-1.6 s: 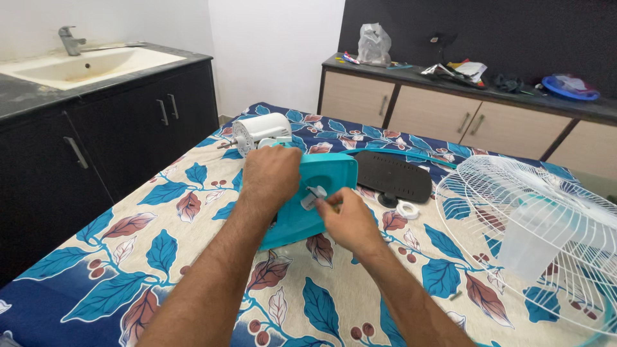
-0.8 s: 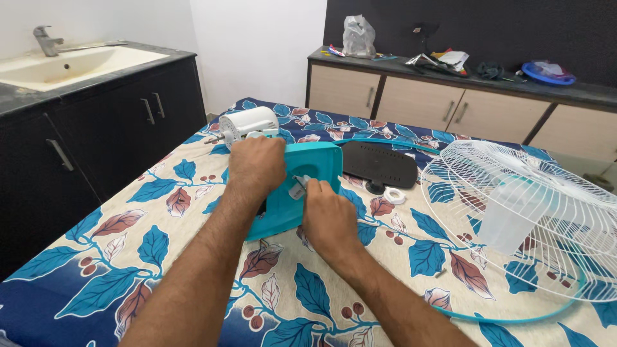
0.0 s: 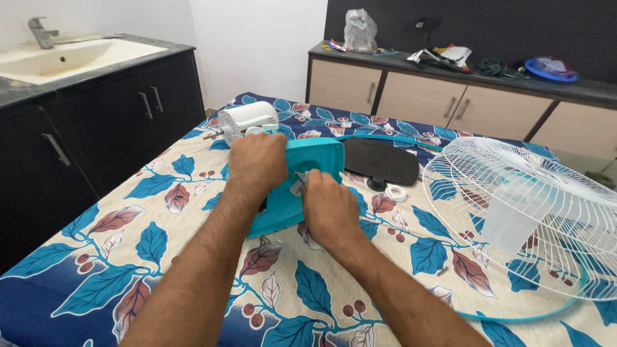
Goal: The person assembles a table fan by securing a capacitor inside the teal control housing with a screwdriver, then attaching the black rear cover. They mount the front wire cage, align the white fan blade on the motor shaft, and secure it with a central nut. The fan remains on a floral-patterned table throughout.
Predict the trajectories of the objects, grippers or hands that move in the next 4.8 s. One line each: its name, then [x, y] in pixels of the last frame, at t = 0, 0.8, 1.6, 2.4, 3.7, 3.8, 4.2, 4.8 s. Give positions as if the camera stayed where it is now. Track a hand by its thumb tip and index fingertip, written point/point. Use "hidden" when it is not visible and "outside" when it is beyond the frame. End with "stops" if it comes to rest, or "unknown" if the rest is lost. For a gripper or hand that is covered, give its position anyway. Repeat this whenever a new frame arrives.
teal fan base with white motor: [288, 175] [290, 177] [291, 179] [288, 178] [285, 170] [285, 170] [292, 166] [294, 163]
yellow screwdriver: [303, 180] [309, 189] [307, 185] hidden hidden hidden hidden [348, 215]
white cylindrical capacitor: [298, 185] [298, 185] [304, 185] [302, 186] [310, 179] [313, 178] [321, 173] [317, 172]
left hand: [275, 163]/[274, 156] [275, 165]/[275, 157] [277, 164]/[278, 155] [275, 172]/[273, 159] [271, 187]/[258, 185] [272, 187]/[260, 183] [279, 192]/[265, 175] [285, 197]/[271, 182]
right hand: [303, 190]/[315, 186] [304, 200]/[312, 192] [303, 188]/[302, 194] [318, 194]/[318, 200] [311, 187]/[329, 175] [300, 184]/[311, 184] [313, 181]/[320, 174] [361, 164]/[356, 165]

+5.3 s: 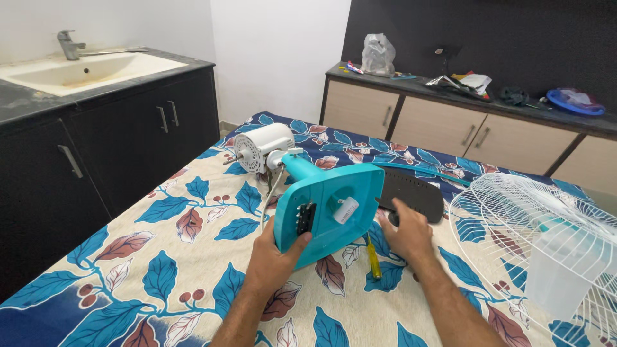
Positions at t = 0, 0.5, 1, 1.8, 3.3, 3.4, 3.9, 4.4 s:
teal fan base with white motor: [323, 200] [324, 200] [323, 200] [325, 198] [314, 190] [313, 185] [311, 178] [308, 176]
black base cover: [413, 194] [413, 194] [406, 193] [412, 196] [358, 221] [344, 216] [340, 211] [336, 214]
left hand: [309, 235]/[298, 215] [313, 236]/[301, 215] [310, 238]/[297, 217] [311, 236]/[300, 218] [287, 237]/[289, 210] [315, 249]/[288, 210] [314, 237]/[276, 194] [308, 235]/[274, 193]
right hand: [386, 215]/[399, 197] [406, 202]/[439, 202] [401, 208]/[447, 196] [399, 193]/[422, 178] [389, 194]/[379, 186] [371, 191]/[362, 183] [367, 178]/[387, 168] [360, 185]/[381, 172]

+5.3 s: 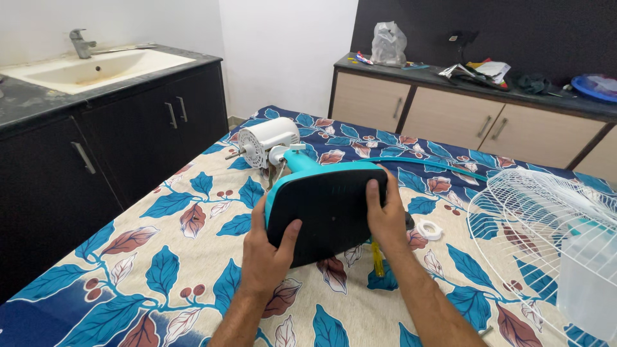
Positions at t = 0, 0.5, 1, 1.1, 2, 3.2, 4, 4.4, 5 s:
teal fan base with white motor: [307, 169] [309, 168] [292, 156] [294, 157] [302, 164] [300, 163] [281, 143] [300, 169] [302, 167]
black base cover: [326, 215] [326, 215] [305, 208] [305, 209] [319, 215] [320, 211] [317, 197] [322, 219] [323, 214]
left hand: [297, 222]/[270, 192] [305, 228]/[280, 210] [274, 215]/[260, 205] [273, 217]/[258, 201] [260, 210]/[270, 197] [276, 213]/[276, 204] [280, 179]/[275, 186] [285, 212]/[280, 212] [285, 210]/[277, 211]
right hand: [373, 183]/[378, 169] [381, 183]/[378, 169] [368, 188]/[351, 185] [366, 182]/[348, 195] [373, 189]/[351, 192] [374, 185]/[356, 192] [372, 177]/[357, 196] [410, 205]/[412, 202] [406, 216]/[401, 220]

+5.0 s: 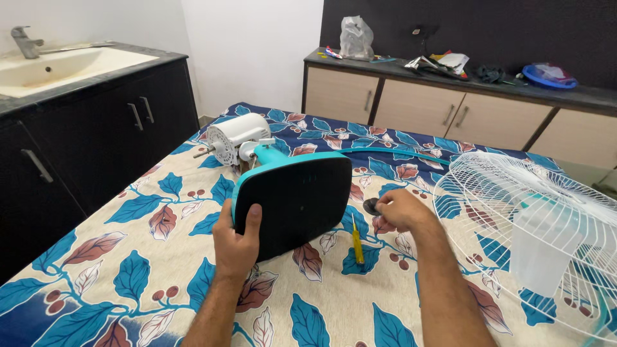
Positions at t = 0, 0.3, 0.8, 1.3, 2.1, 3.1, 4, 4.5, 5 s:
teal fan base with white motor: [273, 161] [276, 162] [274, 162] [274, 164] [125, 179] [128, 181] [276, 139] [288, 156] [278, 160]
black base cover: [296, 206] [300, 208] [298, 210] [297, 212] [216, 174] [221, 176] [280, 188] [297, 201] [300, 201]
left hand: [258, 204]/[251, 205] [264, 206]/[256, 207] [261, 209]/[254, 213] [260, 211]/[255, 212] [152, 198]/[176, 176] [156, 199]/[175, 178] [229, 195]/[229, 192] [255, 204]/[249, 196] [262, 204]/[258, 199]
right hand: [378, 204]/[373, 208] [412, 202]/[405, 203] [412, 212]/[405, 209] [410, 247]/[407, 245] [412, 244]/[413, 242] [346, 232]/[339, 231] [352, 151]/[351, 140] [352, 154]/[352, 150] [357, 190]/[358, 180]

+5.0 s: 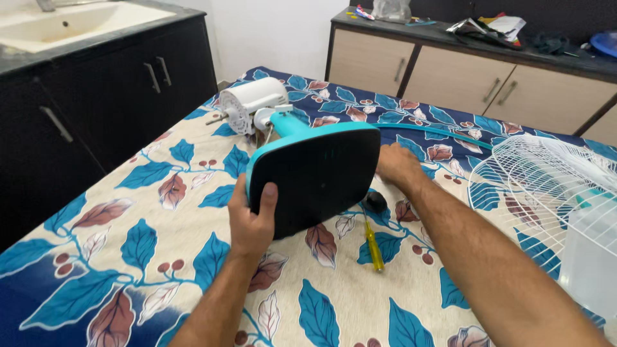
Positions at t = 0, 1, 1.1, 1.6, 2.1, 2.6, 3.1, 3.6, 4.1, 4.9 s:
black base cover: [317, 182] [303, 194] [299, 196] [306, 180] [304, 184] [302, 180] [308, 185] [318, 180] [321, 193] [320, 186]
yellow screwdriver: [373, 246] [373, 246] [373, 246] [373, 246] [373, 246] [373, 246] [373, 246] [373, 246] [373, 246] [318, 214]
small metal screw: hidden [303, 174] [293, 188] [295, 202] [303, 193] [285, 178] [281, 170] stops
left hand: [273, 183]/[269, 176] [285, 203]/[267, 177] [282, 205]/[262, 176] [276, 205]/[258, 172] [284, 206]/[266, 182] [287, 205]/[266, 183] [292, 203]/[271, 185] stops
right hand: [380, 170]/[382, 159] [304, 189]/[302, 178] [296, 197]/[295, 189] [298, 211]/[297, 203] [306, 202]/[306, 196] [291, 191]/[293, 184] [284, 183]/[288, 175] [270, 180]/[278, 178] [360, 226]/[387, 227] [324, 247]/[333, 245]

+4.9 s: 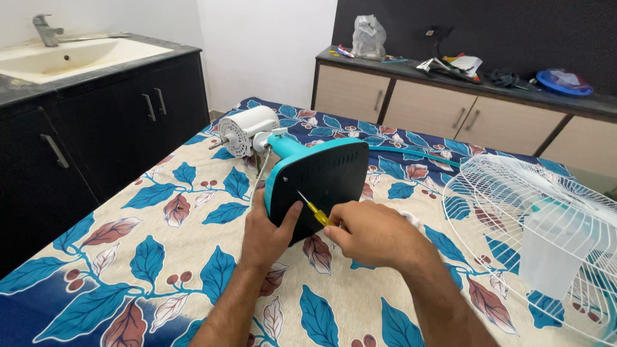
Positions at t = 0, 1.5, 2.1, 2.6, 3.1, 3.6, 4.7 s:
yellow screwdriver: [320, 215] [315, 198] [317, 196] [310, 198] [323, 202] [314, 198] [307, 193]
right hand: [328, 235]/[335, 235] [317, 203]/[330, 209] [312, 203]/[327, 196] [320, 202]/[333, 216] [319, 205]/[338, 199] [314, 202]/[327, 202] [319, 195]/[333, 219]

